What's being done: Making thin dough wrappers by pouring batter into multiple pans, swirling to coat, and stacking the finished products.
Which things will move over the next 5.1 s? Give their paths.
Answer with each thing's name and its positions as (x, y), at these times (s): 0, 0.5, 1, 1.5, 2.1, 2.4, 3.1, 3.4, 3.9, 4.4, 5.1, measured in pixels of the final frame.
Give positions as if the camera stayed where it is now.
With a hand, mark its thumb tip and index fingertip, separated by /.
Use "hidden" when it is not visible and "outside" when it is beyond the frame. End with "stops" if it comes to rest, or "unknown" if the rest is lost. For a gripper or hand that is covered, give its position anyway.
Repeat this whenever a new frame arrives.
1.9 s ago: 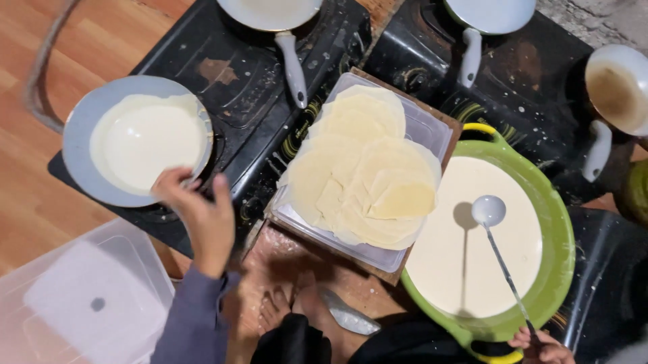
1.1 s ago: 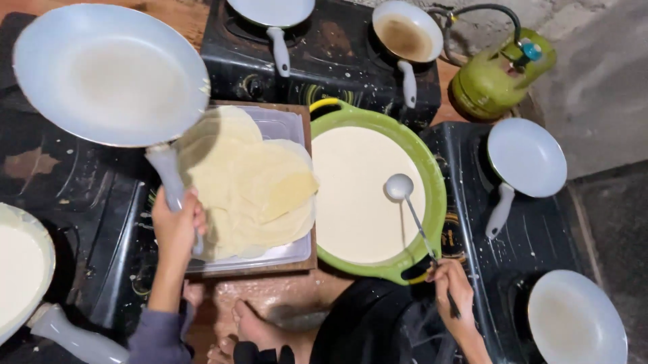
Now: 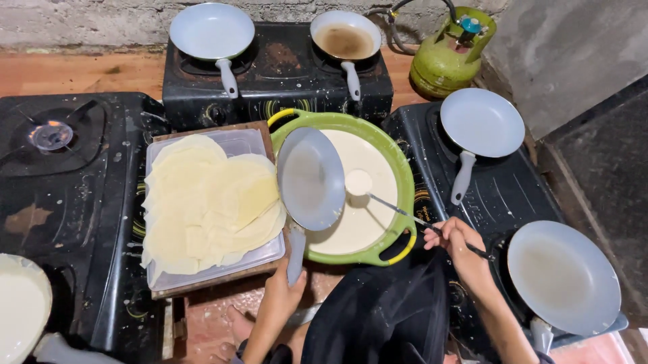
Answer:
grey frying pan: (311, 180) (323, 183) (327, 162) (315, 150) (292, 172) (295, 187) (327, 175) (327, 159) (318, 143) (307, 172) (304, 197)
long-handled metal ladle: (403, 212) (396, 168) (394, 165) (375, 182) (364, 221) (381, 212) (419, 185) (424, 171) (420, 158) (384, 162) (355, 198)
left hand: (303, 277)/(294, 262) (317, 282)/(317, 273) (320, 289)/(319, 278) (312, 284)/(307, 270) (279, 275)/(267, 261) (278, 277)/(281, 273) (295, 287)/(294, 285) (300, 291)/(304, 274) (301, 296)/(297, 289) (295, 284)/(298, 276) (290, 291)/(293, 283)
right hand: (450, 230)/(443, 238) (431, 256)/(428, 262) (432, 265)/(428, 274) (424, 308)/(429, 313) (415, 292)/(411, 296) (426, 290)/(425, 295) (466, 280)/(464, 292) (475, 275)/(471, 292) (472, 275)/(471, 292) (438, 280)/(450, 287) (444, 282)/(419, 274)

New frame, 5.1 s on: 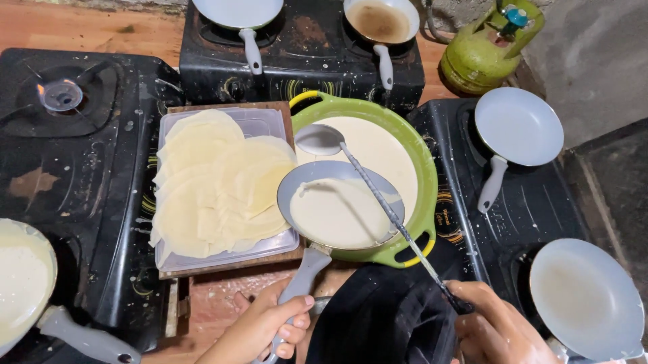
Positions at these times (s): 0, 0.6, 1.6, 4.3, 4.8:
grey frying pan: (339, 206) (336, 204) (335, 205) (39, 77) (39, 77)
long-handled metal ladle: (383, 203) (377, 197) (384, 190) (377, 202) (389, 205)
left hand: (308, 302)/(310, 291) (307, 312)/(310, 293) (305, 313)/(309, 294) (188, 92)/(175, 109) (253, 38)/(259, 54)
right hand: (478, 307)/(447, 293) (472, 307)/(440, 291) (464, 304)/(434, 286) (420, 258)/(410, 254) unknown

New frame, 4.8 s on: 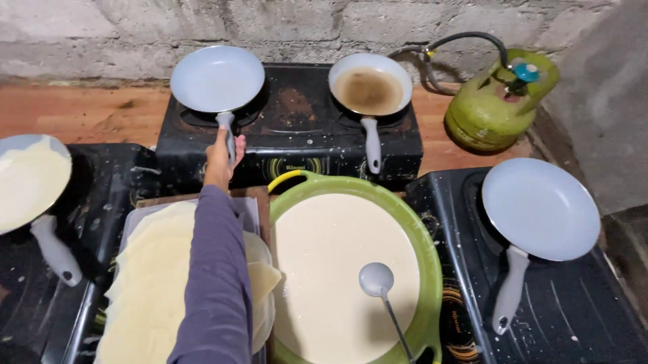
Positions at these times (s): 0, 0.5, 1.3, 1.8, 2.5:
pale blue-grey frying pan: (218, 81) (231, 144) (276, 281) (276, 285) (308, 302)
long-handled metal ladle: (391, 304) (406, 315) outside outside (377, 345)
left hand: (223, 127)/(233, 140) (160, 251)/(159, 262) outside outside outside

